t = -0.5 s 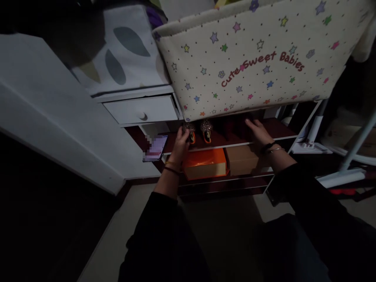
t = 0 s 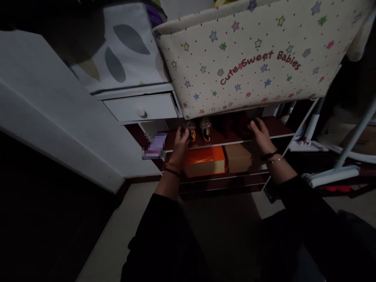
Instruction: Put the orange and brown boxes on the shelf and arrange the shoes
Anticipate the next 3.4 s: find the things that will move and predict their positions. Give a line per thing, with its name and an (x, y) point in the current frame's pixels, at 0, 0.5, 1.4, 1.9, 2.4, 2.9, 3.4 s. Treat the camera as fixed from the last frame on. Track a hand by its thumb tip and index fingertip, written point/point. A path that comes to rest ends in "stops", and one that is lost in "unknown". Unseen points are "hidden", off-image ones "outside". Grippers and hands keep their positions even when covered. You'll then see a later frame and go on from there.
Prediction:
left hand: (187, 129)/(182, 125) (225, 195)/(217, 181) (227, 248)/(202, 187) (228, 216)/(225, 193) (221, 193)/(222, 184) (219, 187)/(220, 180) (175, 175)/(175, 171)

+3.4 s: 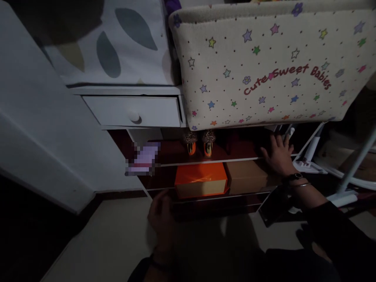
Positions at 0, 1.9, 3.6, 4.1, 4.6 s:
orange shoe box: (201, 179) (201, 179) (188, 204) (192, 233) (197, 276)
left hand: (169, 197)/(168, 192) (179, 204)/(174, 199) (179, 226)/(183, 215) unknown
right hand: (260, 148)/(268, 131) (258, 189)/(262, 173) unknown

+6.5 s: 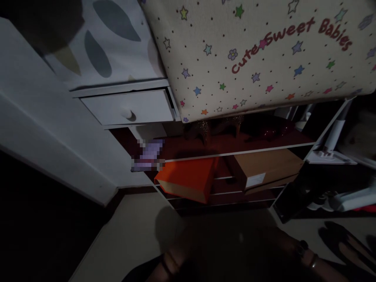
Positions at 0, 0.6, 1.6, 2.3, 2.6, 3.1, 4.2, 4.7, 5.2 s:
brown UGG shoe box: (267, 168) (267, 168) (267, 168) (267, 168) (267, 168) (267, 168) (303, 223) (297, 227) (287, 219)
right hand: (257, 218)/(256, 212) (235, 233)/(243, 233) (305, 197)/(285, 224) (302, 198)/(284, 224) (300, 197)/(284, 224) (259, 194)/(269, 170) outside unknown

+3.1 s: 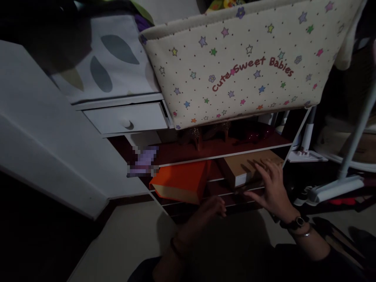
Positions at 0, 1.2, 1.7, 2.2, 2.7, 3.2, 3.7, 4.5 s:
brown UGG shoe box: (250, 168) (287, 221) (283, 223) (274, 215) (258, 186) (250, 170) (251, 167) (254, 169)
left hand: (220, 200)/(222, 206) (217, 185)/(229, 184) (221, 190)/(224, 182) (224, 191)/(225, 181) (226, 191)/(223, 179) (232, 181)/(225, 168) (234, 173)/(227, 162) (233, 191)/(222, 178)
right hand: (245, 191)/(252, 168) outside unknown

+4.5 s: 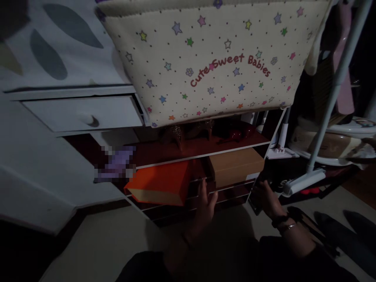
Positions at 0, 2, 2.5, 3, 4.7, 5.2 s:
orange shoe box: (159, 183) (159, 267) (181, 221) (181, 199) hidden hidden
right hand: (262, 179)/(254, 181) outside (207, 251)/(225, 210) (196, 227)/(209, 206) (231, 190)/(229, 187) (239, 173)/(255, 160)

